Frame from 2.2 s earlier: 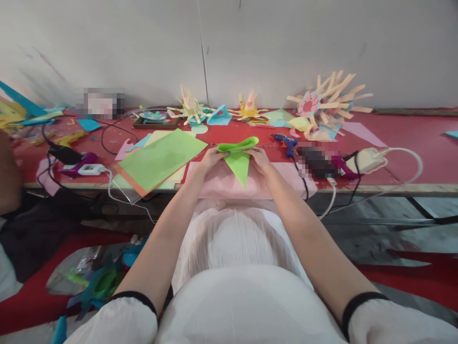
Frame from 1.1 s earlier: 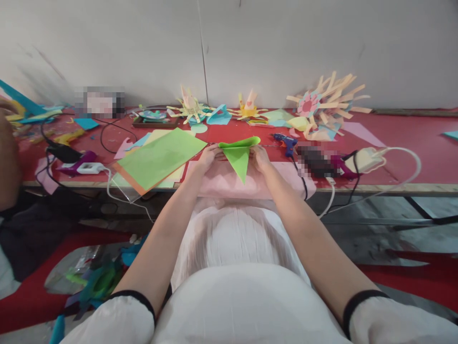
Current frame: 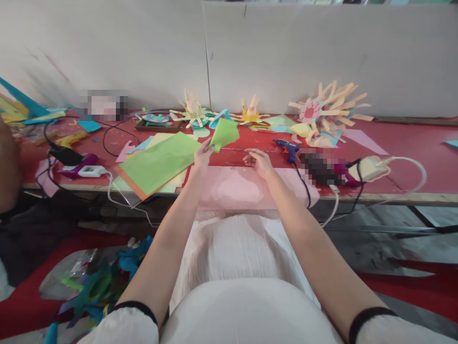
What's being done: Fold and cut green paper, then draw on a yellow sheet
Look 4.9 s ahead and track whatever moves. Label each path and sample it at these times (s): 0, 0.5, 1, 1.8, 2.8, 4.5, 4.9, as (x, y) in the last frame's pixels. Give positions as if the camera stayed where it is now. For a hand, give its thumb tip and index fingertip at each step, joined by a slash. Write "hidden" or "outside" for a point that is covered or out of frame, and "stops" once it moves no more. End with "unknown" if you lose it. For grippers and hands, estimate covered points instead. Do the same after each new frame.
folded green paper: (225, 134) (240, 142) (239, 140) (238, 142) (238, 145) (236, 138) (237, 138)
left hand: (215, 146)/(213, 136) (229, 155)/(233, 152) unknown
right hand: (249, 151)/(246, 151) (248, 148)/(244, 154) (246, 153)/(244, 152) (248, 151)/(246, 153) (237, 163)/(238, 158) (247, 150)/(253, 140) (247, 150)/(251, 151)

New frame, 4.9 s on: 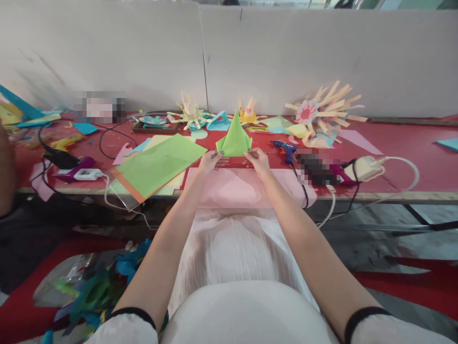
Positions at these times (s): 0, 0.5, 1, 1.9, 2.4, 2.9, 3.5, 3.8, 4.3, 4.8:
folded green paper: (235, 140) (234, 142) (232, 142) (236, 139) (236, 140) (237, 142) (235, 159) stops
left hand: (225, 152)/(222, 155) (227, 156)/(226, 154) (226, 154)/(224, 152) (227, 151)/(220, 137) (226, 155)/(224, 153) (222, 150)/(224, 147) (227, 157)/(226, 157) (225, 153)/(224, 158) (229, 160)/(227, 160) (232, 167)/(231, 158)
right hand: (245, 152)/(249, 153) (242, 155)/(250, 141) (242, 154)/(242, 158) stops

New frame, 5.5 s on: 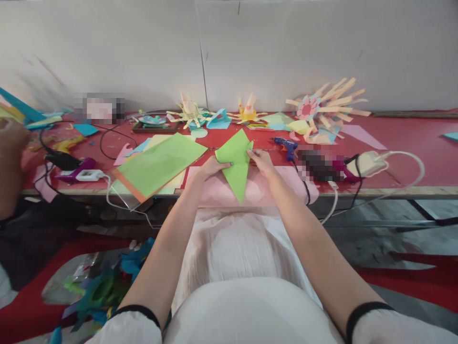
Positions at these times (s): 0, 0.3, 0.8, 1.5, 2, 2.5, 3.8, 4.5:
folded green paper: (235, 161) (235, 159) (237, 156) (236, 156) (236, 157) (236, 157) (238, 156) (237, 146)
left hand: (233, 165)/(232, 156) (233, 164)/(232, 156) (226, 153)/(225, 155) (221, 151)/(221, 152) (226, 153)/(223, 151) (223, 149)/(220, 155) (229, 163)/(235, 158) (229, 158)/(229, 158)
right hand: (247, 149)/(245, 154) (246, 151)/(244, 153) (242, 156)/(242, 156) stops

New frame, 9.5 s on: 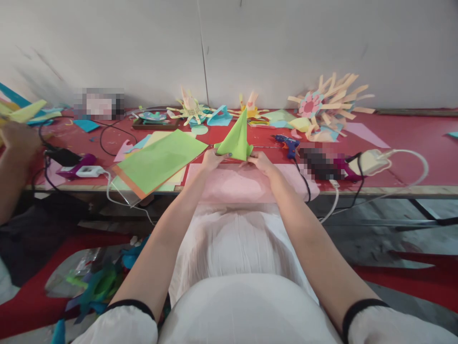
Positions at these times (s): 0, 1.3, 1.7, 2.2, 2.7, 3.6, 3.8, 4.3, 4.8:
folded green paper: (236, 141) (235, 142) (236, 141) (239, 140) (239, 138) (238, 132) stops
left hand: (231, 154)/(227, 153) (228, 150)/(226, 152) (228, 152)/(226, 151) (227, 148)/(224, 150) (233, 151)/(228, 145) (237, 148)/(234, 148) (236, 147)/(235, 147) (230, 144)/(229, 144) (232, 145)/(230, 143)
right hand: (241, 157)/(240, 160) (240, 154)/(241, 160) (241, 154)/(243, 161) (243, 152)/(244, 159) (245, 150)/(244, 158) (241, 144)/(243, 149) (242, 144)/(244, 149) (242, 144)/(244, 150) (249, 140)/(251, 148)

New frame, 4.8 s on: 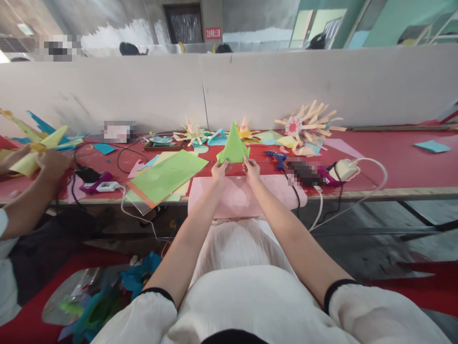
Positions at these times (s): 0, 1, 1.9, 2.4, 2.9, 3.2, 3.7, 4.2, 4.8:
left hand: (230, 160)/(228, 158) (228, 158)/(230, 158) (228, 160)/(227, 158) (231, 161)/(228, 159) (234, 163)/(232, 160) (234, 165)/(231, 162) (237, 163)/(235, 165) (239, 164)/(236, 168) (240, 163)/(238, 164)
right hand: (244, 155)/(246, 162) (238, 158)/(241, 163) (242, 158)/(244, 162) (242, 158)/(245, 163) (236, 161)/(241, 164) (237, 160)/(242, 164) (236, 158)/(242, 170) (240, 157)/(243, 172) (242, 156)/(243, 172)

